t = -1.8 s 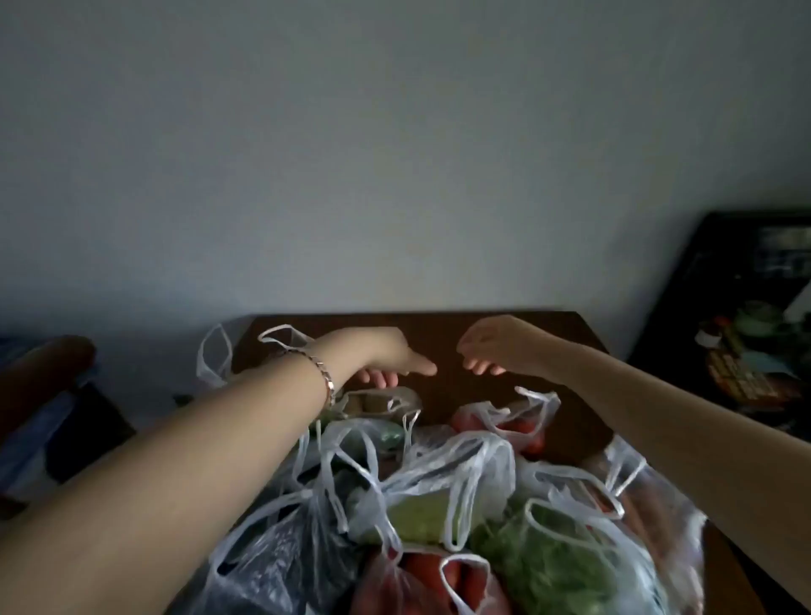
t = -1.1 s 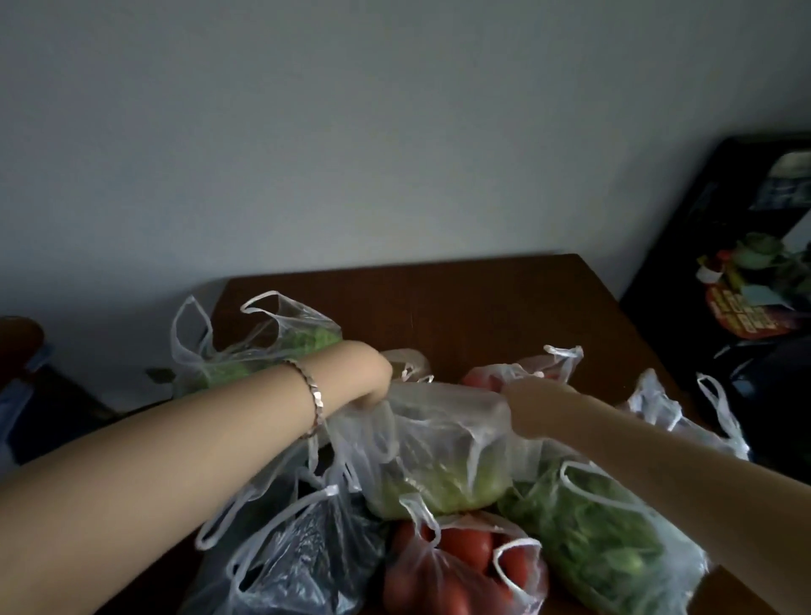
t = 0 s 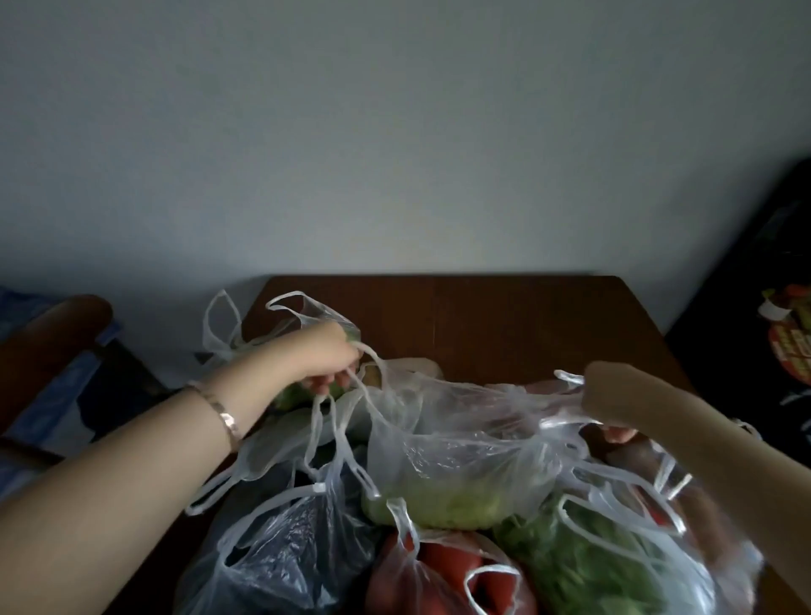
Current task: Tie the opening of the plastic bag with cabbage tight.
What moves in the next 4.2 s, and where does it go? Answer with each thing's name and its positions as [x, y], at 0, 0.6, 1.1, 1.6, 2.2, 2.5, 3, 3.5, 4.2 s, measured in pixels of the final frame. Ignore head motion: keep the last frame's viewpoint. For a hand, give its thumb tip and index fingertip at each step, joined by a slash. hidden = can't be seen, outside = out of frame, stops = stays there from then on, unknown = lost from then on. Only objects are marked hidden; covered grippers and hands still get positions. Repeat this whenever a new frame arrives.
plastic bag of pale cabbage: [446, 476] [453, 481] [456, 499] [462, 506] [452, 499] [455, 497] [448, 479] [452, 489] [439, 488]
left hand: [349, 356]/[350, 375] [389, 334]/[396, 312] [451, 375]/[467, 370] [480, 393]/[480, 393] [449, 399]/[435, 408] [454, 401]/[465, 405] [365, 399]/[367, 395] [451, 384]/[450, 428] [432, 346]/[451, 400]
right hand: [582, 404]/[585, 418] [565, 320]/[545, 333] [503, 359]/[486, 355] [479, 385]/[463, 413] [466, 415]/[458, 411] [472, 429]/[465, 407] [531, 409]/[536, 434] [502, 368]/[490, 404] [452, 436]/[451, 464]

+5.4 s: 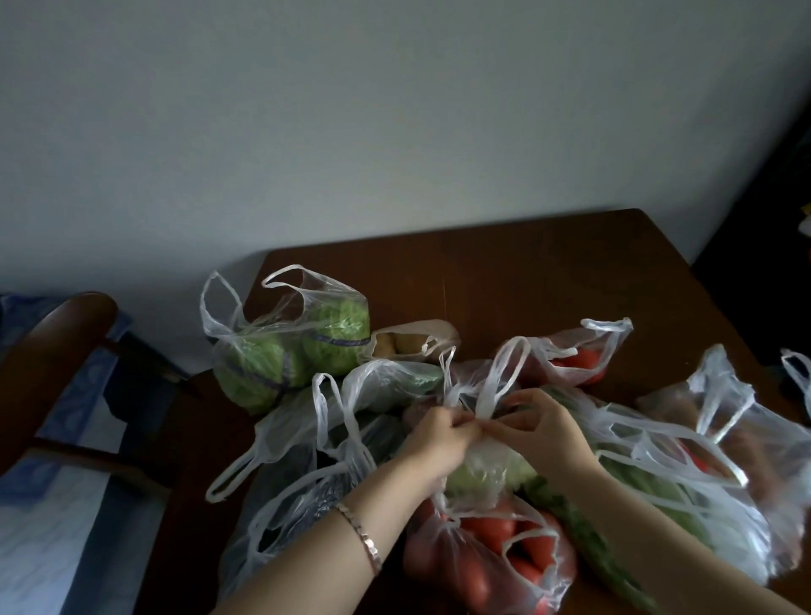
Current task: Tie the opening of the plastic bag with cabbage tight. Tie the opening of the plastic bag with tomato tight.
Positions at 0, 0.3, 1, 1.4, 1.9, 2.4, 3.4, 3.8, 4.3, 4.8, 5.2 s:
plastic bag of pale cabbage: [479, 469] [482, 477] [480, 480] [481, 472] [480, 478] [487, 476] [468, 474] [490, 461] [458, 483] [507, 531] [552, 544]
plastic bag of large tomatoes: [489, 553] [489, 553] [489, 553] [489, 553] [489, 553] [489, 553] [489, 553] [489, 553] [510, 586] outside outside
left hand: [492, 423]/[496, 434] [510, 433]/[505, 437] [495, 431]/[483, 424] [489, 422]/[492, 425] [495, 428]/[494, 435] [492, 432]/[498, 426] [447, 422]/[438, 433] [430, 430]/[434, 411] [394, 436]/[392, 416] [487, 511]/[480, 514] [547, 518]/[520, 480]
right hand: [477, 422]/[499, 408] [491, 442]/[499, 409] [485, 437]/[472, 432] [496, 423]/[484, 410] [494, 433]/[477, 430] [501, 468]/[500, 477] [497, 452]/[503, 459] [469, 586]/[481, 458] [507, 533]/[502, 531] [575, 553]/[586, 559] [555, 513]/[568, 517]

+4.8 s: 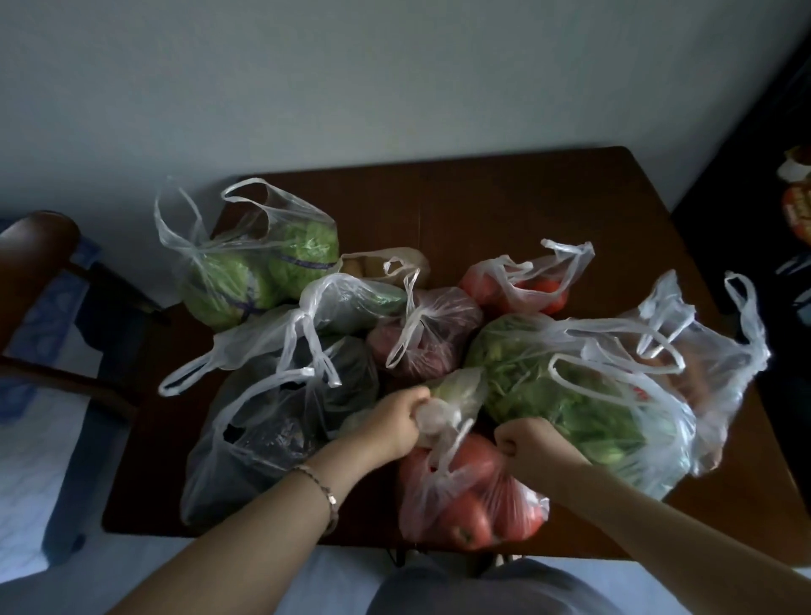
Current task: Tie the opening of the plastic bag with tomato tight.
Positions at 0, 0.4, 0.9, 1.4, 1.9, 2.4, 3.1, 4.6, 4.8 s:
plastic bag of pale cabbage: [437, 408] [453, 392] [420, 394] stops
plastic bag of large tomatoes: [469, 492] [481, 486] [490, 468] [493, 461] [489, 456] [482, 446] [471, 463] [486, 478] [492, 474]
left hand: [436, 414]/[430, 418] [482, 408]/[465, 381] [420, 377]/[426, 387] [418, 365]/[432, 364] [434, 371]/[447, 380] [457, 375]/[474, 376] [474, 409]/[462, 380] [469, 410]/[470, 417] [439, 404]/[442, 414]
right hand: [514, 451]/[520, 452] [500, 418]/[508, 418] [535, 429]/[526, 437] [560, 440]/[562, 441] [526, 371]/[520, 387] [511, 365]/[508, 358] [472, 397]/[468, 389] [478, 423]/[484, 427] [499, 428]/[497, 451]

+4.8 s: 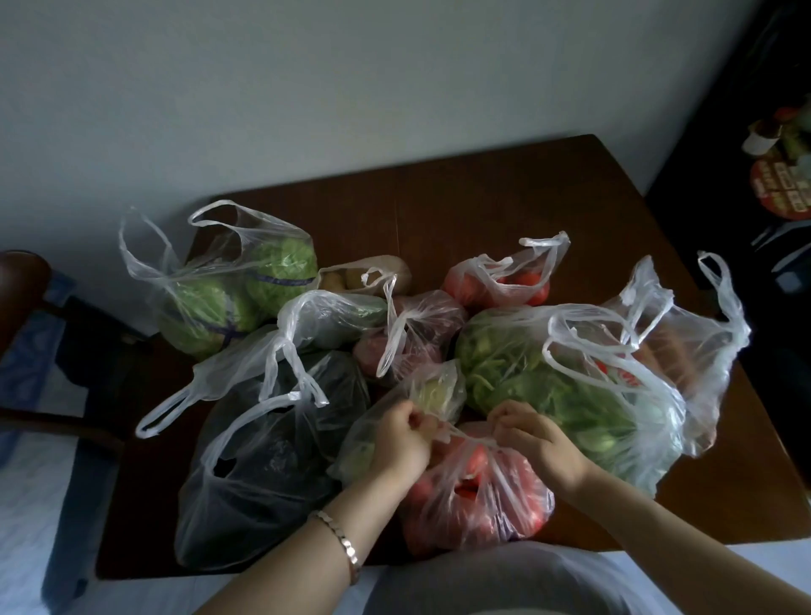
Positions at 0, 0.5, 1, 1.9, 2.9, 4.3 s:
left hand: [429, 413]/[433, 424] [441, 417]/[453, 423] [459, 436]/[475, 438] [441, 394]/[465, 430] [490, 453]/[482, 447] [479, 451]/[480, 448]
right hand: [489, 434]/[488, 458] [514, 435]/[529, 453] [517, 417]/[533, 442] [472, 446]/[475, 469] [482, 441]/[479, 459] [481, 463]/[488, 457]

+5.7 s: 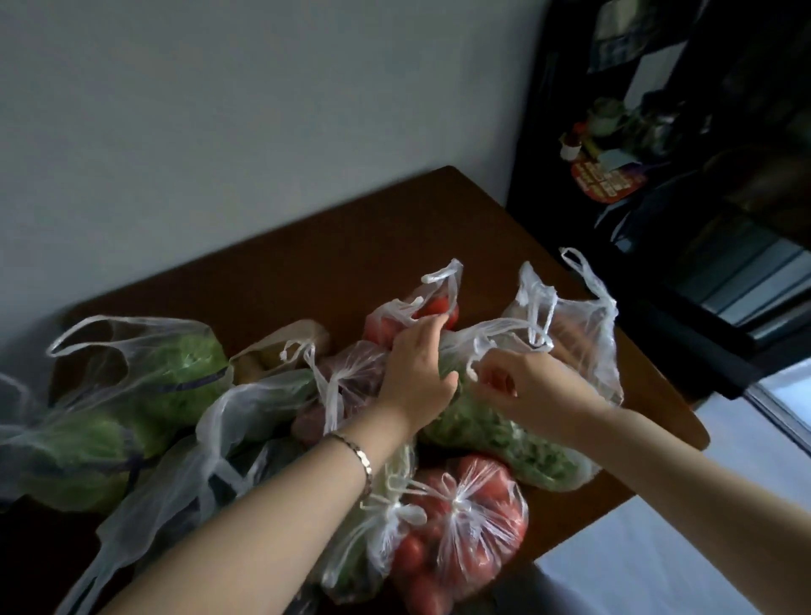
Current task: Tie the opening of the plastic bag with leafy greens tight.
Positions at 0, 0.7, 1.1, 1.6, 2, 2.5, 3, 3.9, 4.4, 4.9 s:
plastic bag of leafy greens: [507, 425] [524, 399] [541, 411] [534, 424] [537, 411] [532, 420] [504, 406] [497, 419] [521, 400] [527, 400]
left hand: [454, 364]/[446, 310] [412, 284]/[437, 292] [459, 340]/[484, 329] [481, 304]/[498, 313] [518, 306]/[509, 332] [476, 306]/[496, 326] [406, 338]/[400, 343] [474, 382]/[475, 389] [416, 303]/[436, 308] [489, 319]/[488, 332]
right hand: [467, 381]/[476, 380] [564, 279]/[566, 326] [534, 285]/[530, 312] [493, 353]/[488, 351] [502, 307]/[512, 319] [514, 358]/[504, 335] [537, 359]/[575, 384] [492, 381]/[491, 378] [536, 296]/[550, 320] [549, 303]/[534, 320]

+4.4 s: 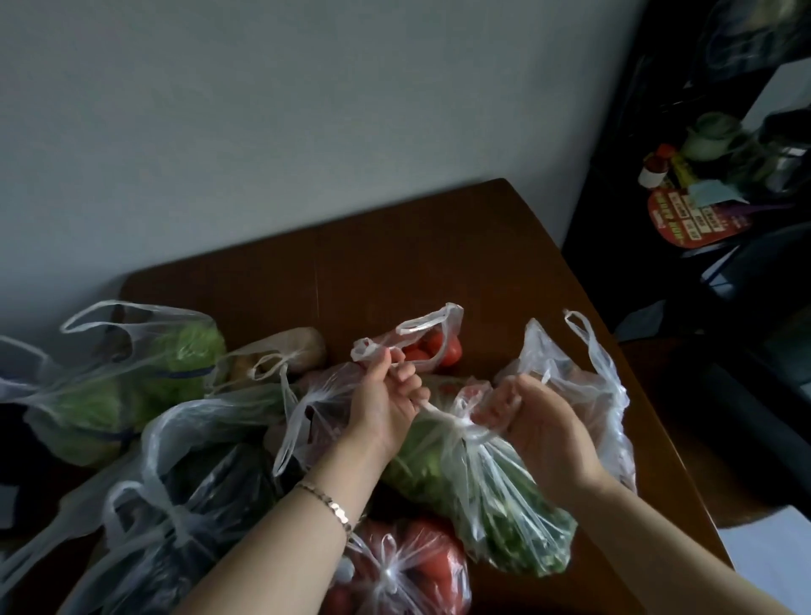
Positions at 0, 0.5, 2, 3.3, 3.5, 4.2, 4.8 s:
left hand: [388, 347]/[402, 360] [458, 386]/[456, 399] [462, 368]/[476, 374] [457, 424]/[462, 428] [460, 427]/[466, 428] [464, 431]/[462, 419] [461, 438]/[475, 440]
right hand: [506, 379]/[507, 416] [518, 392]/[501, 405] [443, 431]/[471, 465] [464, 445]/[453, 420] [465, 445]/[453, 429] [460, 435]/[476, 425] [480, 458]/[448, 438]

